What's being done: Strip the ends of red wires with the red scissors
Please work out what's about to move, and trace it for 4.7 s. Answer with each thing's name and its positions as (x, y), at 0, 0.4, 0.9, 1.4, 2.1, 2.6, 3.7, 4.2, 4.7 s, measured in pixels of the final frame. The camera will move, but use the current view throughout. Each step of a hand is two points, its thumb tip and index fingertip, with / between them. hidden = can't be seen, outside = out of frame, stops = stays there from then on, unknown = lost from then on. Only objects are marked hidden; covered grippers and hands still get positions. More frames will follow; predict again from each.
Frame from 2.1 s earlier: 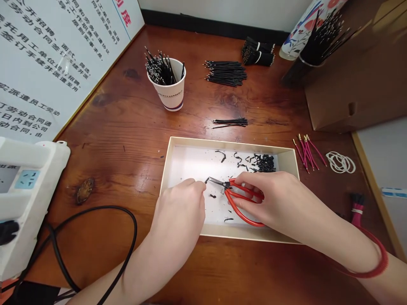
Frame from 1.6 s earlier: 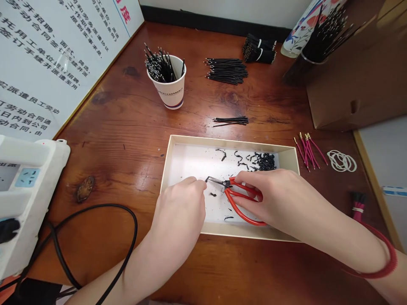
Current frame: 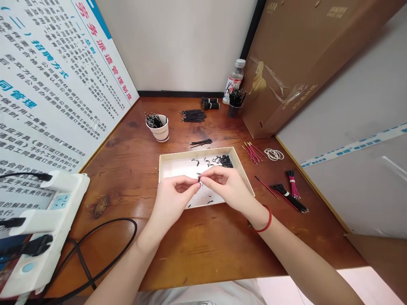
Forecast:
red wire: (198, 180) (199, 181) (193, 194) (190, 197) (197, 192) (196, 181) (200, 181) stops
right hand: (200, 179)/(198, 182) (199, 182)/(199, 182) (198, 183)/(199, 184) (205, 145)/(205, 147) (200, 180)/(197, 182) (222, 160)/(205, 164) (203, 181)/(203, 185) stops

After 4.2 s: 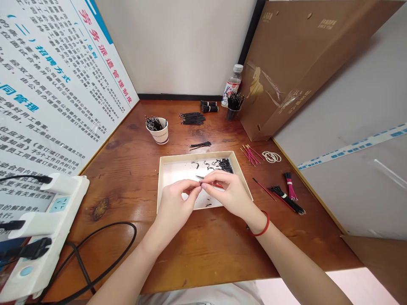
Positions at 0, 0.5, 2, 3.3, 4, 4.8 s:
right hand: (203, 184)/(199, 187) (203, 186)/(200, 187) (201, 184)/(195, 189) (200, 183)/(202, 189) (203, 187)/(203, 186) (205, 188)/(205, 192)

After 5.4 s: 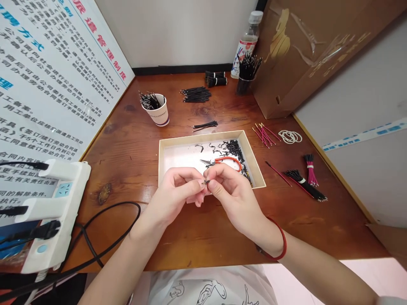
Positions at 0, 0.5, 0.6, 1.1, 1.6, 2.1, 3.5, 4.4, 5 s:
red-handled scissors: (223, 164) (223, 164) (223, 164) (221, 171) (228, 178) (213, 183) (215, 187) (225, 175) (225, 175)
red wire: (205, 182) (206, 181) (208, 179) (191, 166) (185, 155) (186, 156) (187, 159) (201, 166) (204, 184)
left hand: (210, 183)/(207, 192) (212, 184)/(207, 193) (211, 179)/(211, 190) (198, 165)/(200, 163) (191, 157)/(187, 152) (190, 159)/(188, 154) (187, 162)/(191, 160) (198, 169)/(205, 168) (204, 175)/(209, 180)
right hand: (205, 178)/(208, 184) (207, 180)/(209, 182) (210, 174)/(213, 177) (216, 166)/(221, 168) (211, 178)/(214, 174) (206, 186)/(209, 192) (198, 197)/(207, 193) (203, 166)/(202, 170) (213, 175)/(215, 180)

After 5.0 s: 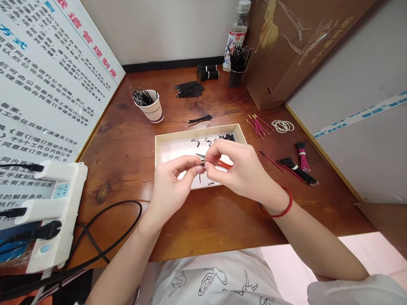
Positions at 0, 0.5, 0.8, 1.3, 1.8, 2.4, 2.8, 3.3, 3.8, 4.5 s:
red-handled scissors: (220, 164) (220, 164) (220, 164) (220, 164) (218, 164) (227, 142) (242, 139) (230, 150) (213, 186) (212, 187)
red wire: (200, 175) (201, 156) (202, 146) (203, 166) (208, 156) (201, 139) (216, 154) (199, 157) (156, 138) (160, 144)
left hand: (200, 166)/(205, 170) (196, 157)/(195, 156) (204, 162)/(204, 157) (200, 168)/(203, 175) (196, 162)/(199, 167) (197, 160)/(202, 159) (202, 159)/(208, 165) (206, 166)/(205, 168) (174, 145)/(172, 146) (176, 149)/(178, 150)
right hand: (208, 165)/(211, 169) (206, 157)/(210, 160) (200, 159)/(201, 163) (206, 169)/(209, 175) (223, 154)/(218, 155) (211, 148)/(220, 142) (213, 145)/(233, 142) (214, 145)/(229, 146) (193, 186)/(203, 192) (192, 190)/(204, 191)

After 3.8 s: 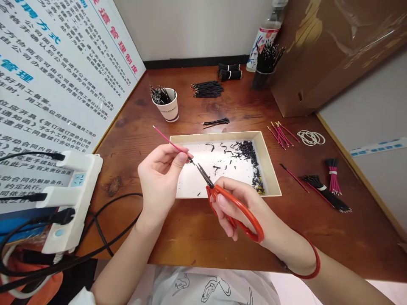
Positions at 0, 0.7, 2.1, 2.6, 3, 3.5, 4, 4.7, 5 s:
red-handled scissors: (228, 203) (226, 204) (230, 204) (229, 203) (228, 204) (231, 172) (228, 176) stops
red wire: (172, 142) (175, 149) (175, 155) (179, 158) (172, 148) (188, 150) (194, 152) (213, 152) (218, 148)
left hand: (189, 151)/(187, 152) (191, 156)/(193, 157) (189, 159)/(194, 161) (191, 161)/(197, 163) (190, 157)/(192, 158) (203, 158)/(201, 158) (208, 163)/(204, 164) (221, 173)/(214, 188) (216, 169)/(212, 184)
right hand: (206, 202)/(215, 207) (205, 206)/(216, 205) (208, 204)/(223, 209) (207, 210)/(222, 209) (205, 211)/(222, 207) (222, 166)/(219, 167) (209, 173)/(210, 180) (217, 172)/(221, 181) (213, 168)/(217, 179)

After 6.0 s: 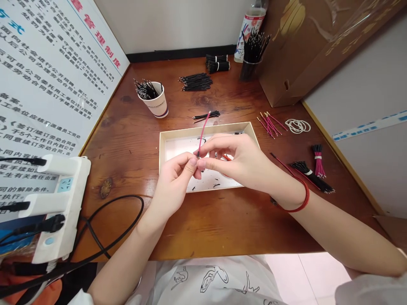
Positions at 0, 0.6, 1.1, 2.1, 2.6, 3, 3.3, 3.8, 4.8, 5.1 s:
red-handled scissors: (223, 158) (223, 158) (223, 158) (223, 158) (223, 162) (226, 147) (236, 177) (232, 182) (231, 184) (230, 187)
red wire: (203, 134) (208, 131) (223, 141) (205, 144) (195, 135) (190, 132) (191, 131) (191, 130) (196, 130) (199, 132)
left hand: (200, 154)/(198, 178) (198, 156)/(201, 173) (204, 160)/(188, 183) (201, 161)/(183, 186) (201, 158)/(208, 175) (199, 156)/(205, 171) (202, 156)/(209, 167) (197, 158)/(205, 169) (194, 159)/(200, 166) (192, 159)/(197, 168)
right hand: (196, 160)/(198, 162) (205, 154)/(205, 165) (208, 159)/(215, 173) (261, 114)/(261, 129) (223, 161)/(223, 158) (222, 152)/(227, 148) (224, 168)/(227, 180) (214, 180)/(224, 187) (214, 179)/(222, 187) (212, 182)/(221, 186)

